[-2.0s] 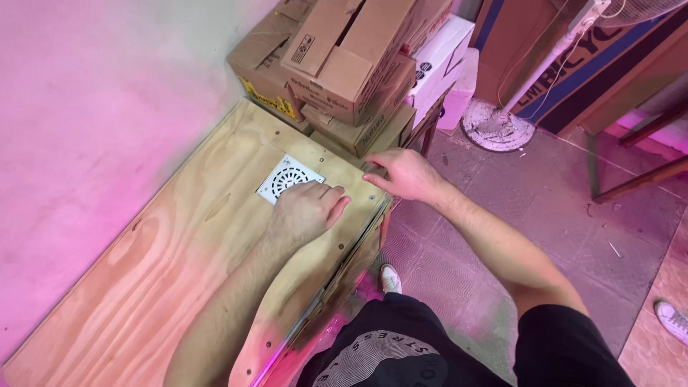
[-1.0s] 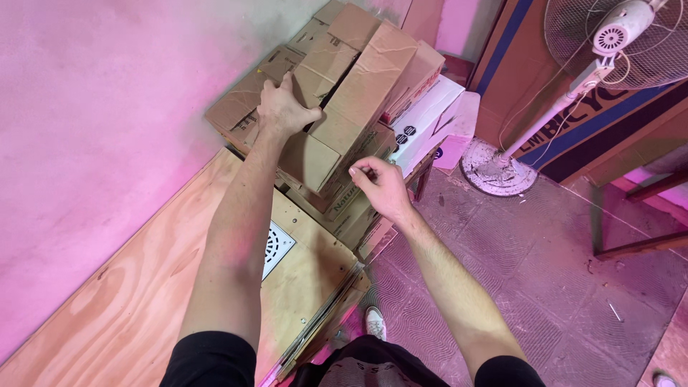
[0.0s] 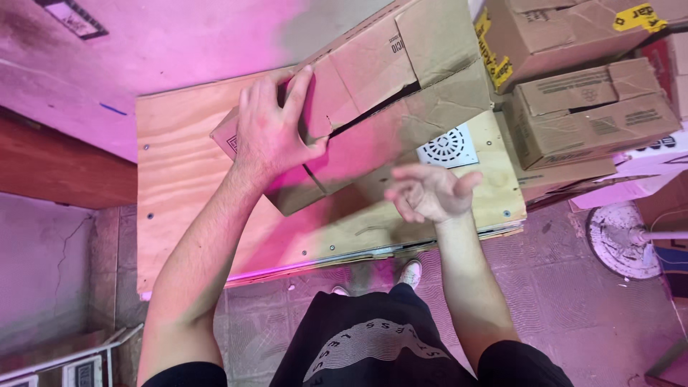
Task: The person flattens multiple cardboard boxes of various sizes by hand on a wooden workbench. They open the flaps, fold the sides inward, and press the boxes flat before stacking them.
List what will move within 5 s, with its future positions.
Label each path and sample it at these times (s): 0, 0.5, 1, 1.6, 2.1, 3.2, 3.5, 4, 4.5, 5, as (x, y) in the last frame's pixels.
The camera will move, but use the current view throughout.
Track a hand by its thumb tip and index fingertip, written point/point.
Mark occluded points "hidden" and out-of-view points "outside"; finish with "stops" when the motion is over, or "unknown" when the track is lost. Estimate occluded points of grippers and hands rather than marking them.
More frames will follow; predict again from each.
long Dánica mayonnaise cardboard box: (360, 108) (309, 128) (316, 121) (316, 118) (316, 127) (321, 129) (325, 133) (322, 142) (321, 166) (323, 163)
left hand: (319, 134)/(306, 66) (282, 148)/(263, 90) (304, 150)/(308, 117) (301, 142)/(304, 92) (305, 162)/(303, 91) (298, 149)/(305, 89) (298, 146)/(308, 92) (298, 153)/(311, 106) (313, 212)/(321, 147) (277, 137)/(236, 120)
right hand: (466, 159)/(384, 163) (398, 165)/(334, 158) (331, 184)/(327, 153) (328, 172)/(328, 153) (322, 176)/(326, 168) (327, 183)/(330, 183) (331, 199)/(333, 198) (318, 213)/(328, 211) (333, 134)/(354, 106) (377, 119)/(412, 109)

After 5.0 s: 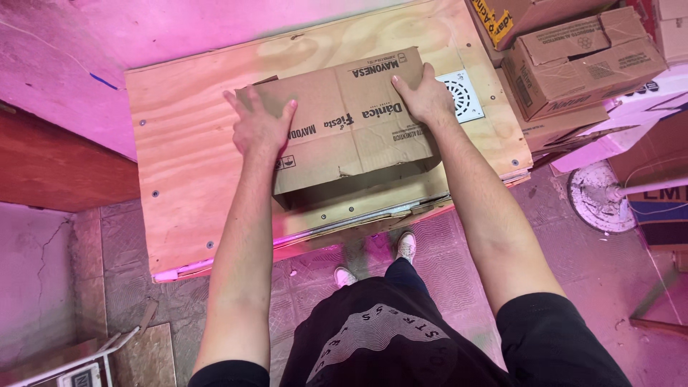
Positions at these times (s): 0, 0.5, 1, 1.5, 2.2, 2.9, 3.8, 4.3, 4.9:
long Dánica mayonnaise cardboard box: (344, 124) (346, 100) (333, 82) (331, 74) (334, 81) (324, 89) (330, 111) (320, 133) (276, 137)
left hand: (294, 100)/(248, 86) (228, 75)/(210, 84) (249, 116)/(220, 96) (291, 100)/(246, 72) (313, 63)/(327, 35) (298, 85)/(302, 36) (278, 149)/(302, 135) (306, 208)/(303, 180) (301, 201)/(296, 191)
right hand: (395, 76)/(425, 67) (454, 38)/(454, 47) (432, 78)/(446, 54) (345, 120)/(375, 60) (353, 149)/(356, 82) (349, 139)/(366, 114) (399, 140)/(394, 121) (394, 168)/(385, 151) (345, 160)/(352, 143)

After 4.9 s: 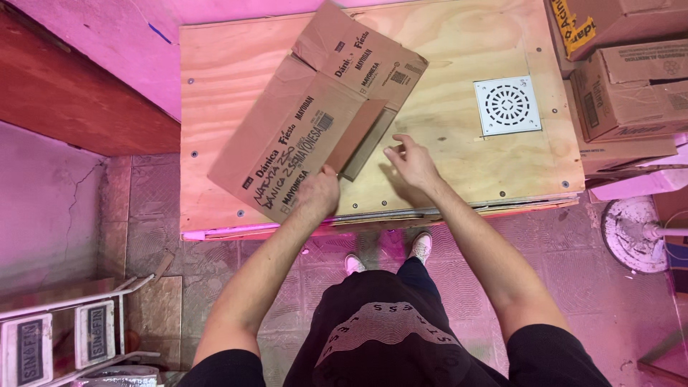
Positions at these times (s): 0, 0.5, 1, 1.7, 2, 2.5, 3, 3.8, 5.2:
long Dánica mayonnaise cardboard box: (317, 116) (301, 125) (261, 125) (258, 119) (251, 116) (246, 114) stops
small Natura cardboard box: (634, 91) (634, 91) (634, 91) (634, 91) (634, 91) (634, 91) (649, 85) (583, 80) (421, 79)
left hand: (332, 186)/(329, 174) (335, 180)/(328, 165) (300, 161)/(283, 147) (296, 151)/(281, 133) (302, 139)/(279, 118) (398, 142)/(396, 125) (459, 159)/(463, 146) (496, 100)/(493, 76) (408, 90)/(421, 48)
right hand: (384, 152)/(393, 135) (329, 151)/(343, 126) (307, 138)/(313, 112) (305, 162)/(302, 137) (331, 180)/(330, 166) (505, 140)/(505, 132) (631, 132)/(644, 91) (586, 133)/(587, 85) (422, 119)/(423, 114)

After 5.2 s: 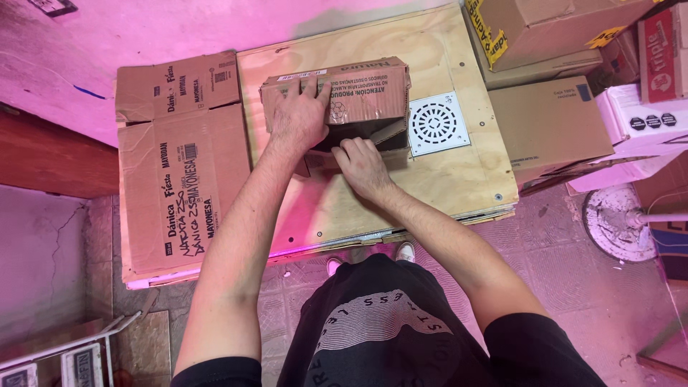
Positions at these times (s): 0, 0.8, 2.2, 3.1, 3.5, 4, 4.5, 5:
small Natura cardboard box: (339, 113) (348, 127) (334, 148) (328, 108) (337, 118) (338, 118) (352, 127) (327, 80)
left hand: (321, 127)/(328, 86) (311, 126)/(331, 89) (279, 132)/(236, 105) (307, 126)/(301, 88) (319, 108)/(332, 71) (305, 111)/(317, 76) (274, 138)/(285, 138) (262, 159)/(260, 142)
right hand: (335, 156)/(336, 151) (379, 102)/(399, 67) (385, 100)/(408, 68) (351, 162)/(347, 109) (348, 166)/(356, 131) (355, 154)/(368, 148) (401, 122)/(413, 118) (382, 52)/(383, 20)

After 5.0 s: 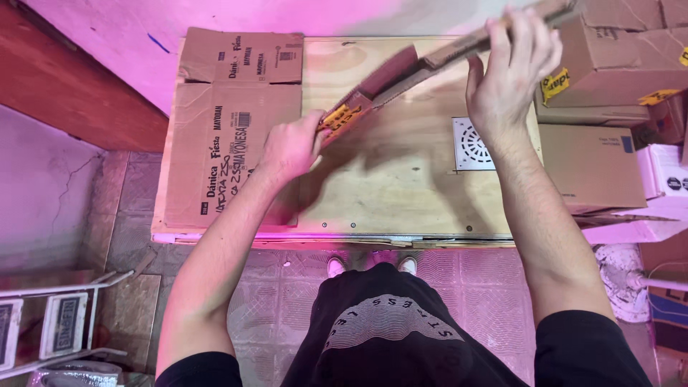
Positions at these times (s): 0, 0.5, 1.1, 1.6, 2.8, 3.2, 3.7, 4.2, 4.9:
small Natura cardboard box: (403, 75) (275, 106) (268, 106) stops
cardboard box with yellow Acindar tape: (613, 54) (613, 54) (613, 54) (613, 54) (613, 54) (613, 54) (613, 54) (600, 63) (461, 98)
left hand: (324, 136)/(324, 120) (245, 152)/(236, 152) (237, 155)/(220, 161) (237, 156)/(221, 161) (391, 186)/(389, 170) (390, 183)/(390, 169) (387, 183)/(388, 169) (388, 182)/(389, 168) (384, 177)/(382, 165)
right hand: (465, 60)/(484, 28) (305, 165)/(302, 134) (284, 195)/(276, 164) (281, 198)/(275, 167) (462, 158)/(460, 152) (523, 116)/(521, 110) (589, 97)/(589, 94) (572, 63)/(622, 49) (476, 125)/(505, 87)

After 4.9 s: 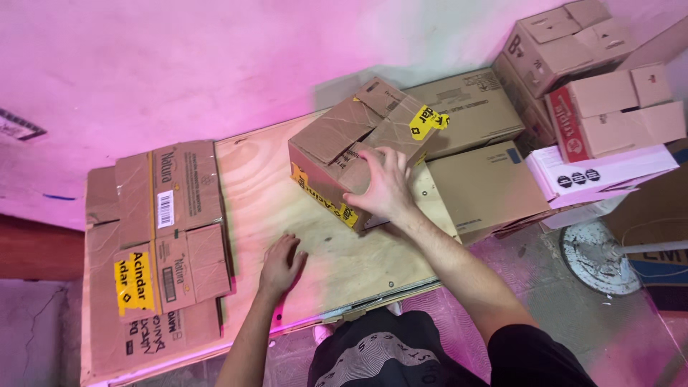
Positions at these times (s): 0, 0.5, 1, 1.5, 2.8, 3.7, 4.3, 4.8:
cardboard box with yellow Acindar tape: (363, 151) (310, 175) (306, 190) (306, 171) (313, 193) (294, 138) (296, 156) (304, 180)
left hand: (303, 253)/(300, 240) (264, 220)/(230, 207) (278, 212)/(264, 166) (275, 198)/(273, 158) (294, 264)/(279, 209) (194, 207)/(184, 211) (232, 225)/(224, 203) (266, 199)/(271, 148)
right hand: (345, 198)/(362, 156) (279, 254)/(283, 222) (288, 259)/(279, 242) (311, 224)/(303, 199) (317, 251)/(318, 246) (379, 161)/(381, 158) (290, 231)/(301, 176) (299, 243)/(314, 212)

